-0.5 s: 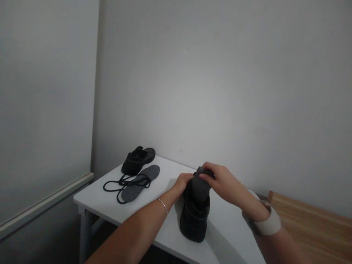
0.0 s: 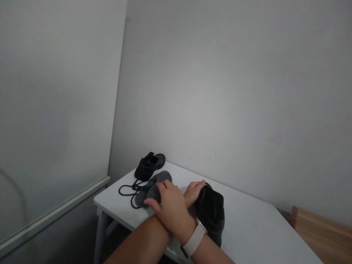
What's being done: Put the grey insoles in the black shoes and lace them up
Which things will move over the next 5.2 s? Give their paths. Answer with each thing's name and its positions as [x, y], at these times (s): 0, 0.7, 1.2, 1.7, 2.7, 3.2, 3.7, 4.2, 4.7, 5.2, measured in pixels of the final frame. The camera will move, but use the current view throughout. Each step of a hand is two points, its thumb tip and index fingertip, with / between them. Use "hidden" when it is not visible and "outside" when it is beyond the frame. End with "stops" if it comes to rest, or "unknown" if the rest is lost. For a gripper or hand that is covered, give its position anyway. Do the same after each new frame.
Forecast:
black shoe: [211, 213] [203, 203] [187, 188] [174, 177] stops
left hand: [206, 181]/[210, 190] [191, 171]/[193, 172] unknown
right hand: [149, 197]/[157, 189] [204, 212]/[201, 206] unknown

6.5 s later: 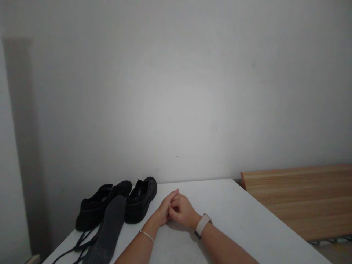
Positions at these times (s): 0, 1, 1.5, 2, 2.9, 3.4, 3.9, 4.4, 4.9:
black shoe: [141, 200] [141, 200] [141, 200] [148, 197] [189, 215] [189, 216] [192, 213] [194, 211] [196, 219]
grey insole: [109, 230] [109, 230] [109, 230] [109, 230] [109, 230] [109, 230] [109, 230] [116, 228] [166, 190]
right hand: [170, 211]/[175, 217] [171, 212]/[176, 215] [148, 195]/[146, 192] [144, 202]/[147, 199] [189, 237]/[198, 236] [199, 238]/[203, 235] [111, 231]/[123, 214] [106, 227]/[126, 202] [160, 184]/[157, 181]

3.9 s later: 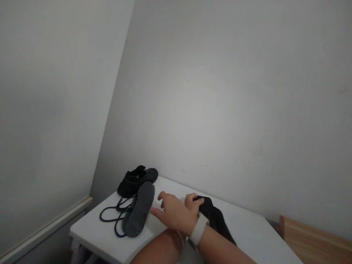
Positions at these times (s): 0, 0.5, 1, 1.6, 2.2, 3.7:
black shoe: [215, 232] [216, 230] [216, 240] [213, 244] [214, 244] [213, 248]
grey insole: [140, 209] [145, 207] [203, 196] [252, 244] [239, 228] hidden
right hand: [151, 210]/[158, 200] [140, 203]/[155, 188] [202, 189]/[195, 184] [247, 236]/[242, 240] [237, 229]/[241, 232] unknown

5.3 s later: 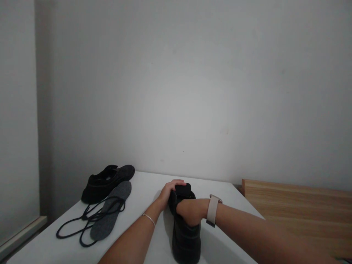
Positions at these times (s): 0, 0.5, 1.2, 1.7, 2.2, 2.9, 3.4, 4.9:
black shoelace: [108, 206] [108, 206] [113, 208] [115, 204] [144, 172] [169, 171] [184, 185] [183, 189]
left hand: [175, 190]/[184, 185] [173, 175]/[179, 190] [121, 195]/[119, 199] [115, 200]/[117, 198] [152, 164]/[147, 164] [143, 164]/[140, 167] unknown

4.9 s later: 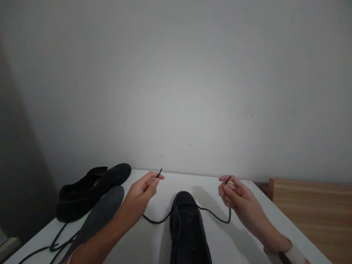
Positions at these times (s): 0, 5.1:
black shoe: [188, 230] [184, 219]
black shoelace: [187, 205] [210, 204]
left hand: [160, 179]/[162, 179] [179, 209]/[182, 214]

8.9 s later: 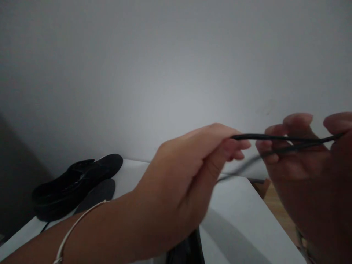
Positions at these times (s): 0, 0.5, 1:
black shoelace: [264, 143] [188, 210] [185, 210]
left hand: [229, 141]/[248, 152] [100, 143]/[113, 150] unknown

